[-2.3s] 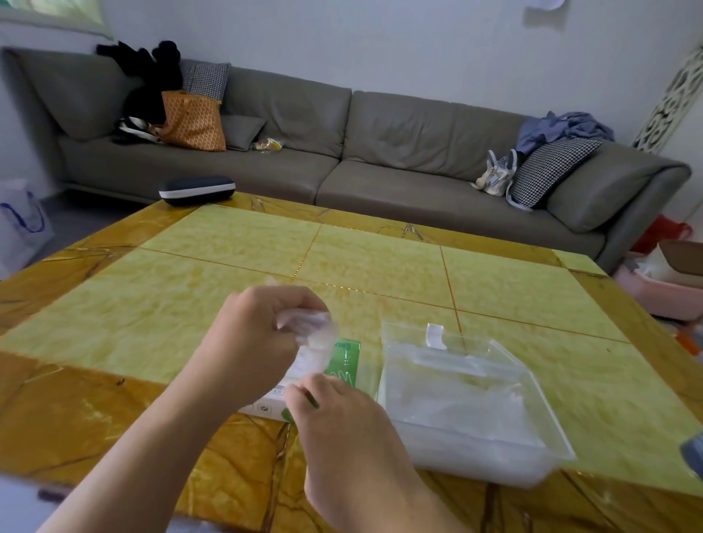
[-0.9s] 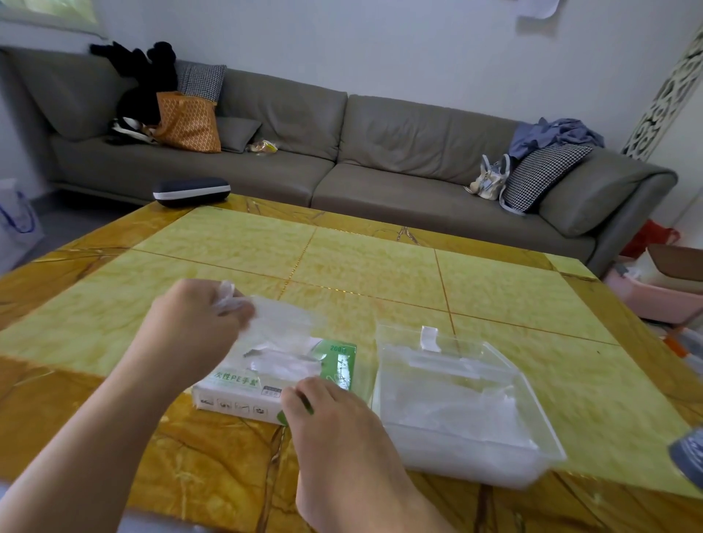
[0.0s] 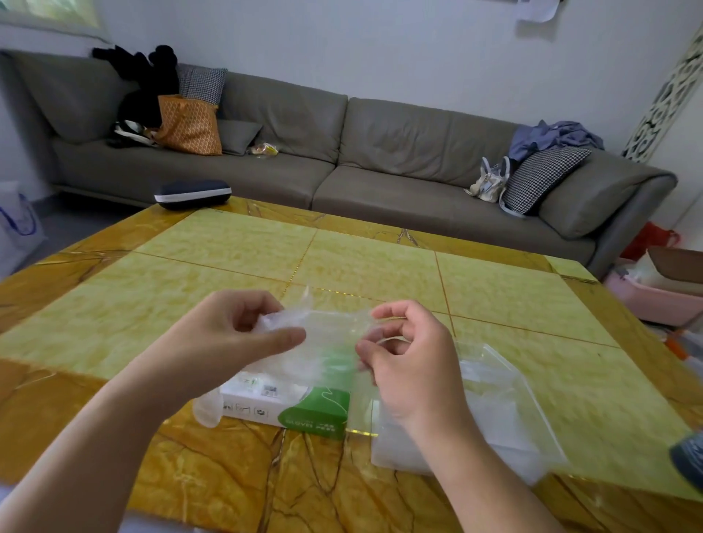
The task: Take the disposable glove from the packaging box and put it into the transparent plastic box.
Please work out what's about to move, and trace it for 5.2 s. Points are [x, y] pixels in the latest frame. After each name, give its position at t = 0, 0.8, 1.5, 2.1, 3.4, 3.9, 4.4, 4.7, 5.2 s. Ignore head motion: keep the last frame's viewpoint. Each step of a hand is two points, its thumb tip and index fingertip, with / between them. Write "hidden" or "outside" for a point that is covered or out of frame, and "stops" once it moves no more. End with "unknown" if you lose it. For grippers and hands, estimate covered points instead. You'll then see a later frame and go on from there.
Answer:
clear disposable glove: [324, 339] [366, 324] [439, 311] [445, 325] [477, 424] [456, 425] [442, 431] [437, 414] [437, 414]
clear disposable glove: [214, 401] [239, 401] [313, 471] [313, 471] [313, 471] [313, 471] [313, 471] [313, 471] [264, 531]
left hand: [309, 331]/[290, 338] [305, 328]/[276, 289] [390, 296]/[371, 325] [400, 365]/[414, 348] [435, 432]/[457, 408] [437, 427]/[453, 409] [413, 428]/[449, 395] [425, 333]/[422, 344] [313, 509]/[322, 490]
right hand: [362, 346]/[372, 319] [435, 322]/[431, 326] [503, 309]/[505, 291] [507, 323]/[496, 310] [522, 395]/[528, 397] [486, 425]/[493, 431] [476, 450]/[458, 430] [502, 422]/[474, 414] [498, 377]/[472, 380]

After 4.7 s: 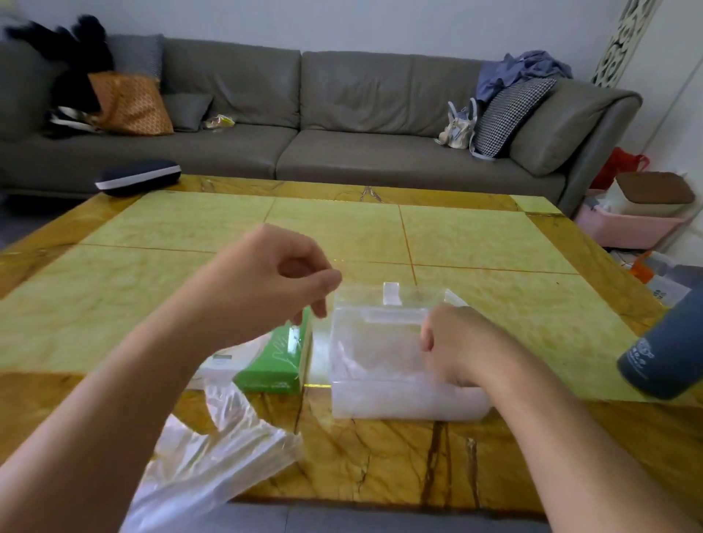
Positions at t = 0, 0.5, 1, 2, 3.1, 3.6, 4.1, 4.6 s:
clear disposable glove: [209, 462] [205, 483] [366, 392] [378, 356] [423, 370] [401, 367] [405, 361] [390, 357]
left hand: [346, 278]/[345, 289] [267, 459]/[278, 442] [342, 304]/[331, 327] [334, 266]/[338, 276] [400, 372]/[395, 370] [370, 370]/[405, 349] [396, 358]/[367, 384] [279, 300]/[285, 304]
right hand: [451, 356]/[427, 353] [439, 314]/[415, 320] [348, 321]/[339, 311] [417, 278]/[426, 292] [430, 314]/[420, 317] [422, 385]/[420, 368] [433, 355]/[430, 355] [402, 311]/[394, 314]

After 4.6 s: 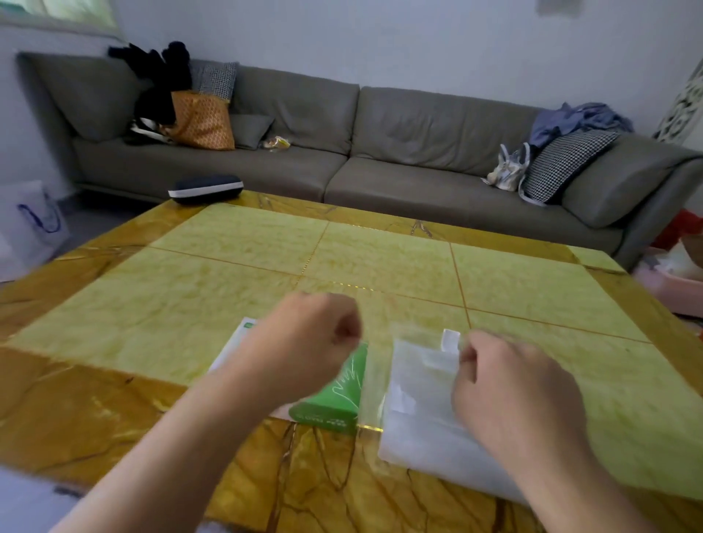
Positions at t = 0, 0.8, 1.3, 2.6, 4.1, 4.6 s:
clear disposable glove: hidden [299, 363] [306, 370] [314, 353] [459, 369] [539, 426]
left hand: [353, 336]/[359, 341] [299, 333]/[299, 349] [339, 331]/[324, 332] [338, 328]/[340, 326] [354, 279]/[356, 285] [504, 357]/[516, 360]
right hand: [480, 366]/[471, 369] [320, 466]/[305, 439] [318, 511]/[307, 450] [322, 436]/[302, 392] [492, 312]/[477, 340] [522, 365]/[531, 401]

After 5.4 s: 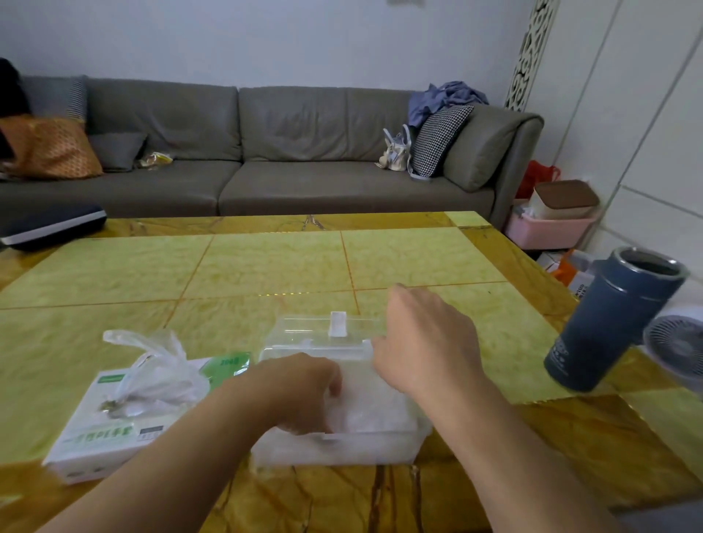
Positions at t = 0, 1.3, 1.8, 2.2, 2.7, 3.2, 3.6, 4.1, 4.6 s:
clear disposable glove: [360, 398] [237, 403] [237, 403] [237, 403] [237, 403] hidden hidden hidden hidden
clear disposable glove: [156, 368] [156, 368] [185, 369] [162, 342] [163, 310] [230, 320] [244, 336] [250, 340] [268, 287]
left hand: [324, 429]/[339, 401] [241, 333]/[272, 327] [160, 358]/[173, 364] [104, 325]/[123, 330] [117, 313]/[126, 306] [177, 329]/[173, 349] [186, 337]/[189, 350] [188, 315]/[204, 334] [262, 315]/[289, 331]
right hand: [384, 336]/[395, 327] [354, 373]/[352, 382] [208, 462]/[187, 418] [206, 464]/[177, 422] [175, 420]/[171, 415] [228, 349]/[219, 301] [284, 316]/[286, 318] [294, 312]/[291, 310] [330, 286]/[332, 308]

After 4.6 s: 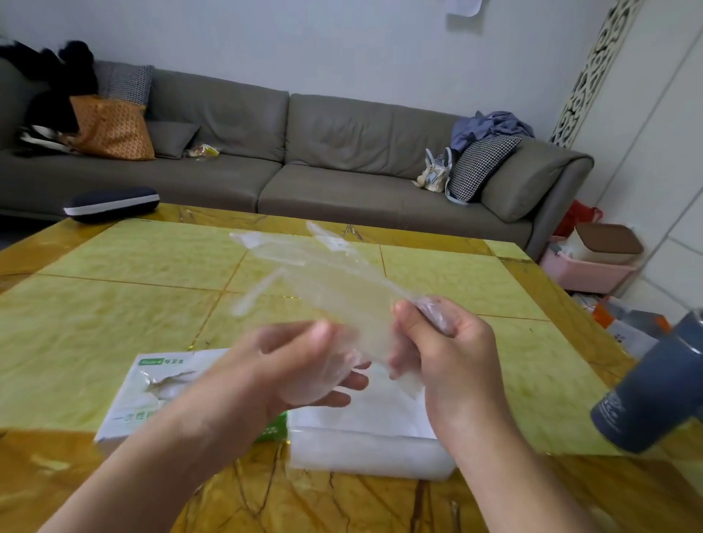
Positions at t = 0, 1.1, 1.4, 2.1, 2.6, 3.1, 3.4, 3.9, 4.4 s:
clear disposable glove: [341, 297] [387, 399] [394, 408] [380, 428] [379, 421] [377, 407] stops
left hand: [351, 327]/[359, 344] [355, 367]/[375, 377] [373, 411]/[378, 399] [371, 429]/[360, 408] [360, 395]/[369, 403] [359, 426]/[349, 398] [338, 391]/[362, 389] [191, 380]/[219, 381] [225, 378]/[218, 384]
right hand: [400, 305]/[400, 327] [412, 360]/[420, 378] [424, 385]/[428, 395] [396, 382]/[390, 382] [382, 424]/[384, 427] [387, 426]/[395, 428] [408, 394]/[401, 406] [275, 449]/[246, 391] [240, 490]/[242, 451]

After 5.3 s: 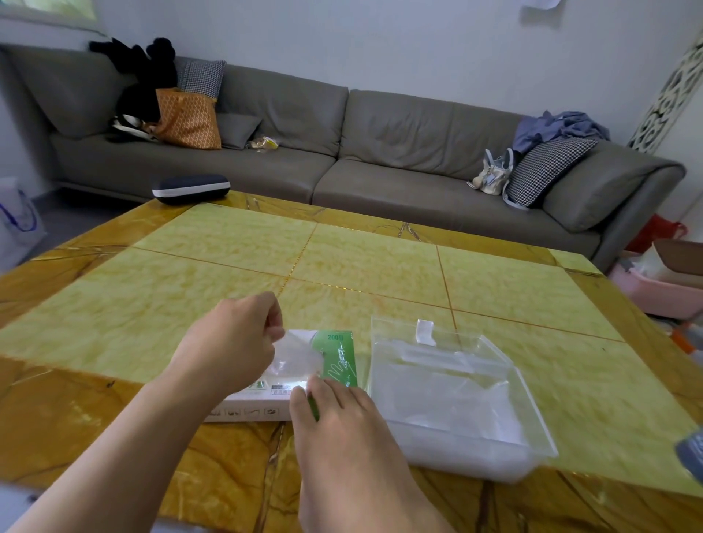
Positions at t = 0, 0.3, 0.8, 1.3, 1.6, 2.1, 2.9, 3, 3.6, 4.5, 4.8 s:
clear disposable glove: [291, 357] [302, 327] [353, 298] [411, 366] [422, 391] [415, 388] [434, 375] [450, 378] [463, 405] [449, 415] [441, 413]
left hand: [271, 324]/[275, 329] [272, 296]/[270, 304] [316, 273]/[314, 259] [363, 344]/[367, 294] [399, 349]/[402, 359] [390, 320]/[389, 318] [384, 303]/[386, 286] [442, 333]/[461, 325] [431, 433]/[451, 394] [429, 402]/[438, 398] [426, 437]/[417, 399]
right hand: [319, 483]/[311, 390] [313, 456]/[302, 374] [402, 365]/[378, 355] [471, 327]/[462, 312] [472, 337]/[460, 335] [471, 340]/[452, 341] [510, 357]/[502, 373] [511, 363]/[506, 381] [515, 404]/[516, 403] [466, 437]/[472, 432] [461, 448]/[467, 381]

